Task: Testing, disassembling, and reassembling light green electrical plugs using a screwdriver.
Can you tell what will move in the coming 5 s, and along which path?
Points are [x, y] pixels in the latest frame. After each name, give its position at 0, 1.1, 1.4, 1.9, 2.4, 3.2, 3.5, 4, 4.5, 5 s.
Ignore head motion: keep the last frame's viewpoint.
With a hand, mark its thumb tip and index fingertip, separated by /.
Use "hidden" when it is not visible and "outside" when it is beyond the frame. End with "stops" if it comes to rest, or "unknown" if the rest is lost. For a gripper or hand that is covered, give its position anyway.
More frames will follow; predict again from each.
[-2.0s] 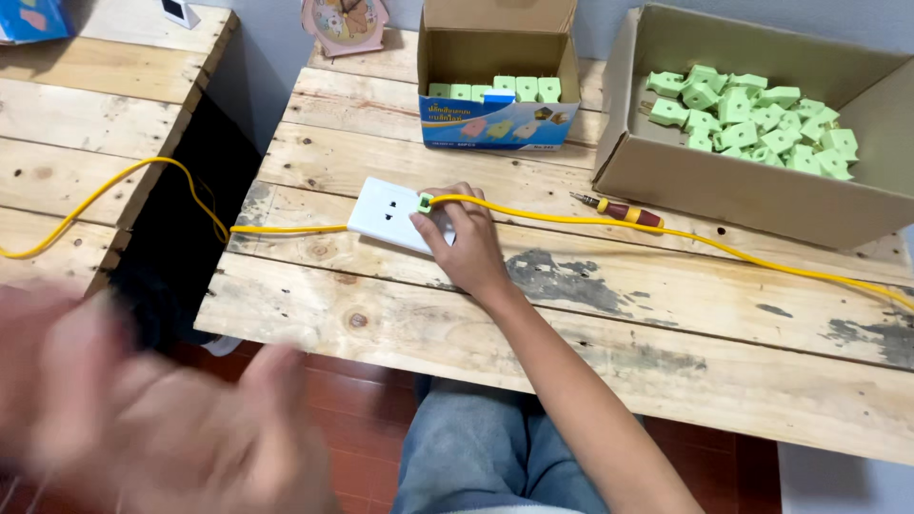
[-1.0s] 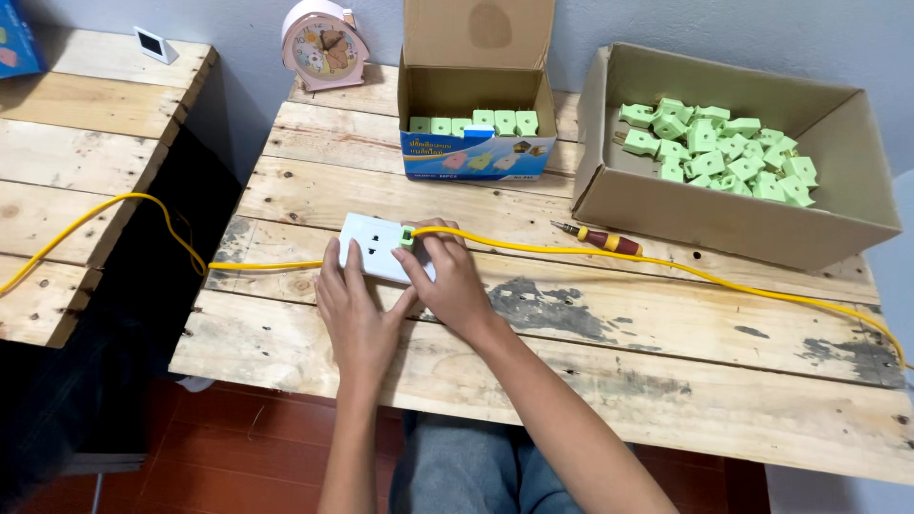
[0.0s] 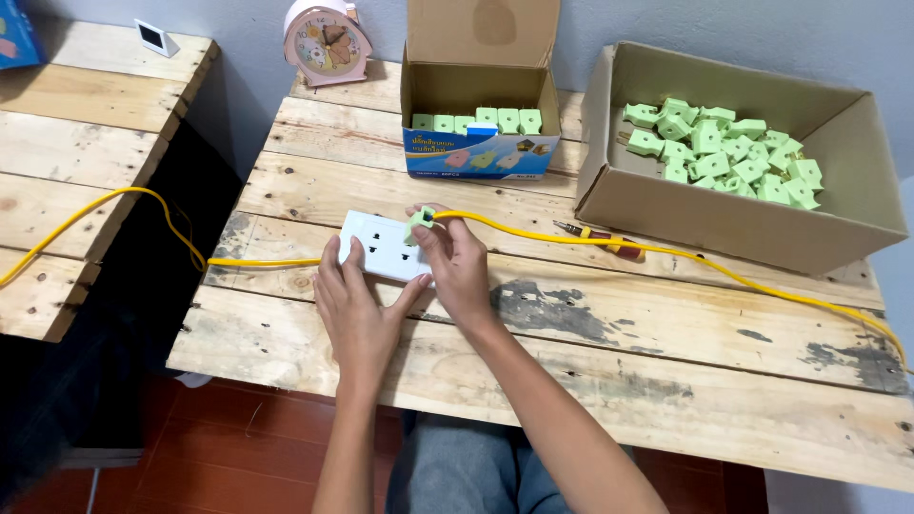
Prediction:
light green plug: [420, 223] [410, 230] [409, 232] [409, 241] [406, 237] [421, 221] [454, 235] [567, 250] [550, 248] [547, 247]
yellow cable with blue and brown wire ends: [678, 253] [676, 267] [673, 268] [676, 268] [683, 269] [711, 259] [743, 236] [843, 260] [797, 291] [779, 287]
red and yellow screwdriver: [604, 240] [604, 240] [604, 240] [604, 240] [604, 240] [604, 240] [604, 240] [604, 240] [608, 239] [617, 205]
left hand: [425, 280]/[355, 242] [424, 281]/[356, 242] [423, 281]/[356, 242] [422, 282]/[356, 242] [421, 281]/[356, 242] [426, 280]/[355, 243] [455, 284]/[408, 230] [563, 269]/[559, 246] [550, 259]/[546, 234] [545, 262]/[540, 236]
right hand: [415, 227]/[414, 213] [399, 246]/[409, 231] [398, 251]/[410, 235] [399, 262]/[414, 221] [401, 254]/[411, 227] [410, 241]/[427, 224] [444, 248]/[463, 230] [572, 260]/[570, 247] [622, 264]/[641, 242] [619, 206]/[631, 193]

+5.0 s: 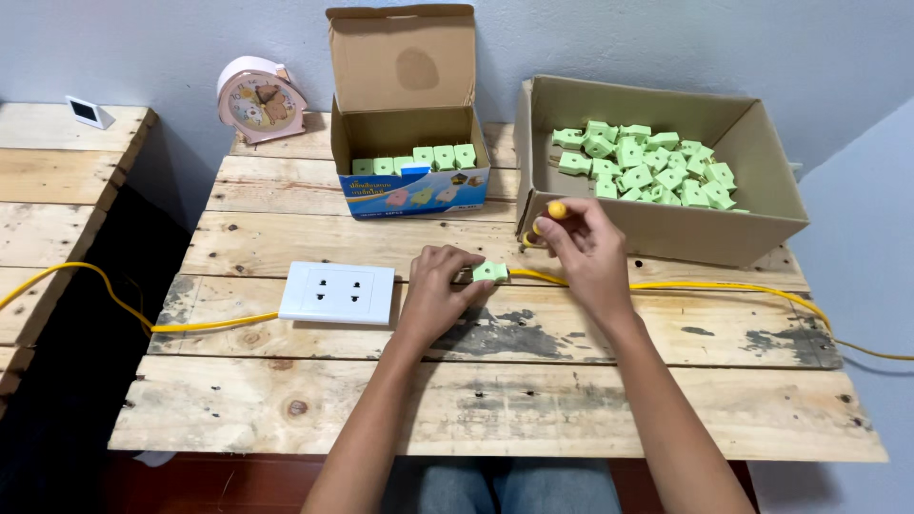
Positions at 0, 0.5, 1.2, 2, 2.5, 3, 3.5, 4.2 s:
red and yellow screwdriver: [543, 226] [506, 239] [504, 239] [505, 238] [506, 239] stops
right hand: [542, 227]/[552, 213] [502, 229]/[512, 216] [516, 223]/[515, 205] [528, 217]/[510, 193] [530, 216]/[511, 199] [521, 217]/[513, 197] [521, 224]/[523, 211] [528, 220]/[521, 212]

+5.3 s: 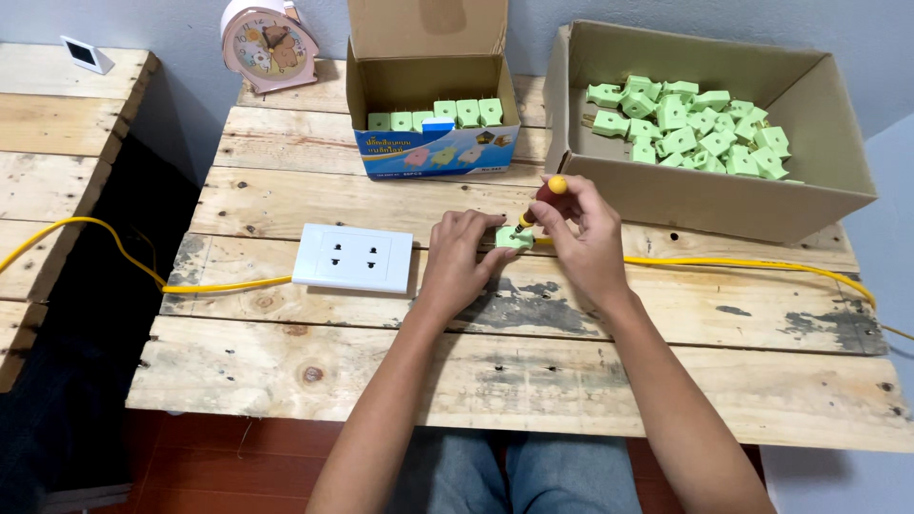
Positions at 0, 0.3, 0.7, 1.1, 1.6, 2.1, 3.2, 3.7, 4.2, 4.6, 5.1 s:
light green plug: [514, 238] [513, 238] [516, 266] [533, 267] [576, 266] [584, 269] [504, 277] stops
yellow cable with blue and brown wire ends: [738, 263] [738, 263] [742, 273] [769, 281] [769, 281] [769, 281] [756, 289] [757, 291] [764, 296] stops
red and yellow screwdriver: [538, 208] [565, 191] [579, 192] [572, 198] [584, 196] [602, 225] [595, 241] stops
left hand: [514, 253]/[504, 223] [513, 251]/[504, 223] [511, 278]/[508, 252] [529, 284]/[517, 244] [528, 270]/[510, 237] [575, 288]/[583, 254] [481, 266]/[488, 262] [485, 267]/[487, 261] [495, 260]/[492, 258] [505, 323]/[507, 250] [508, 320]/[502, 274]
right hand: [534, 205]/[543, 178] [576, 183]/[587, 164] [593, 178]/[602, 171] [583, 181]/[591, 175] [593, 180]/[602, 177] [613, 225]/[617, 214] [546, 278]/[542, 277] [549, 276]/[542, 277] [546, 285]/[537, 286] stops

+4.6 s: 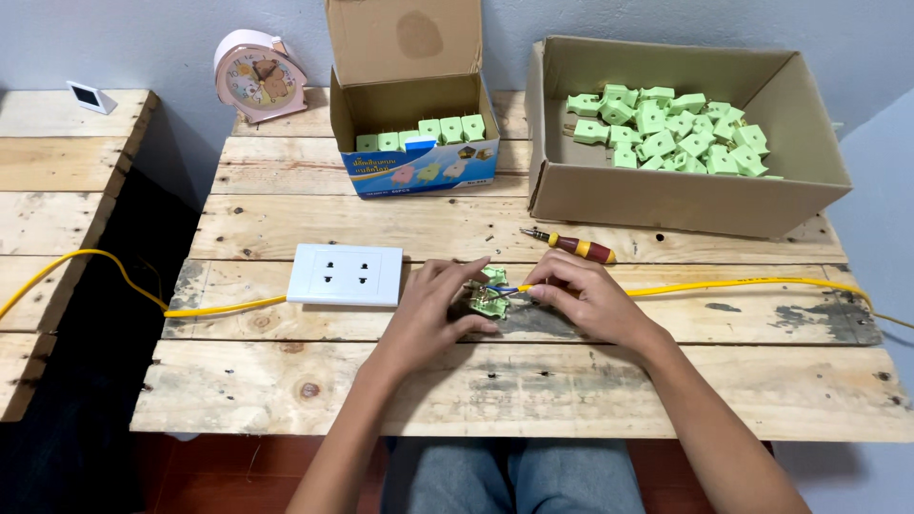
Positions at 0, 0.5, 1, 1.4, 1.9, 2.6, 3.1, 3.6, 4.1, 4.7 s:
yellow cable with blue and brown wire ends: [721, 284] [722, 283] [723, 277] [721, 277] [723, 280] [721, 287] [723, 284] [726, 286] [724, 289] [744, 258]
brass plug pin: hidden hidden hidden hidden hidden hidden hidden hidden [490, 294] [509, 226]
left hand: [492, 330]/[490, 258] [496, 326]/[488, 282] [483, 294]/[491, 283] [484, 294]/[489, 287] [484, 291]/[491, 286] [480, 292]/[487, 289] [437, 275]/[441, 268] [491, 301]/[488, 296] [495, 305]/[489, 304] [498, 237]/[496, 226]
right hand: [532, 289]/[522, 288] [535, 289]/[525, 287] [539, 286]/[532, 283] [539, 281]/[533, 278] [540, 286]/[533, 284] [534, 294]/[527, 293] [538, 291]/[530, 289] [535, 290]/[528, 288] [528, 297]/[521, 299] [574, 235]/[586, 229]

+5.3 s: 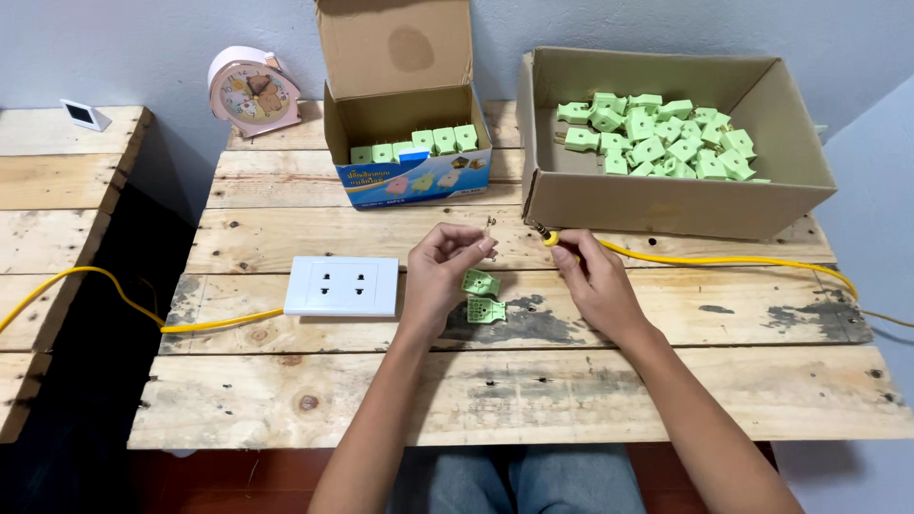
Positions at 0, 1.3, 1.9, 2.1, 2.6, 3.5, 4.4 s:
brass plug pin: [490, 226] [490, 241] [491, 249] [486, 246] [488, 244] stops
left hand: [490, 245]/[480, 229] [492, 253]/[490, 234] [494, 259]/[493, 247] stops
right hand: [556, 252]/[553, 247] [562, 262]/[555, 234] [586, 241]/[577, 234] [573, 261]/[571, 239] [572, 247]/[567, 240] [572, 251]/[573, 244] [584, 240]/[576, 251]

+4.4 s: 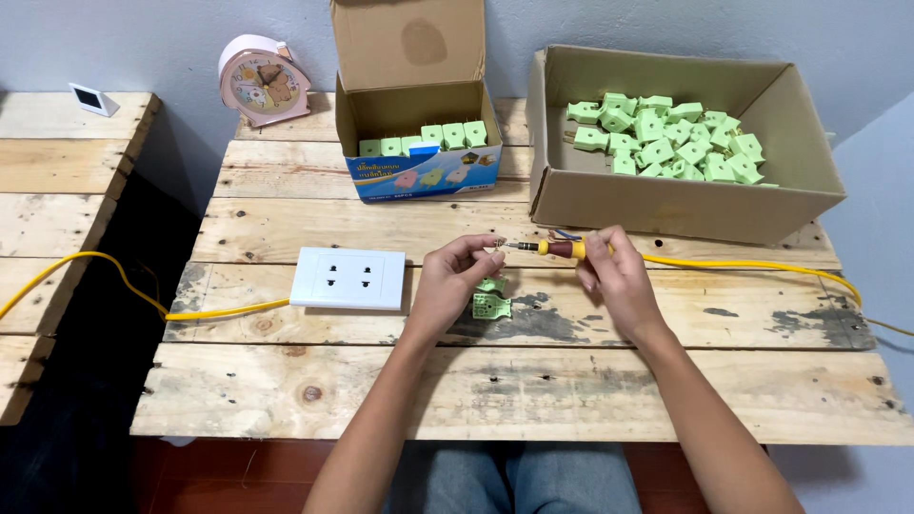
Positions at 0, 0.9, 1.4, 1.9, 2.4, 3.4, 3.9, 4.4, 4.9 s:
brass plug pin: [500, 244] [498, 241] [502, 245] [503, 246] [499, 246] [499, 242] [498, 234] [451, 276] [451, 276]
left hand: [500, 257]/[498, 240] [500, 257]/[498, 239] [502, 259]/[500, 242] [504, 260]/[502, 242] [502, 259]/[502, 241] [499, 257]/[497, 239] [496, 247]/[494, 228] [460, 310]/[475, 306] [463, 312]/[472, 321]
right hand: [591, 237]/[583, 248] [587, 234]/[559, 252] [579, 247]/[585, 241] [588, 236]/[572, 264] [582, 237]/[573, 266] [574, 243]/[567, 254] [582, 238]/[574, 253] [589, 227]/[582, 246] [586, 227]/[578, 246]

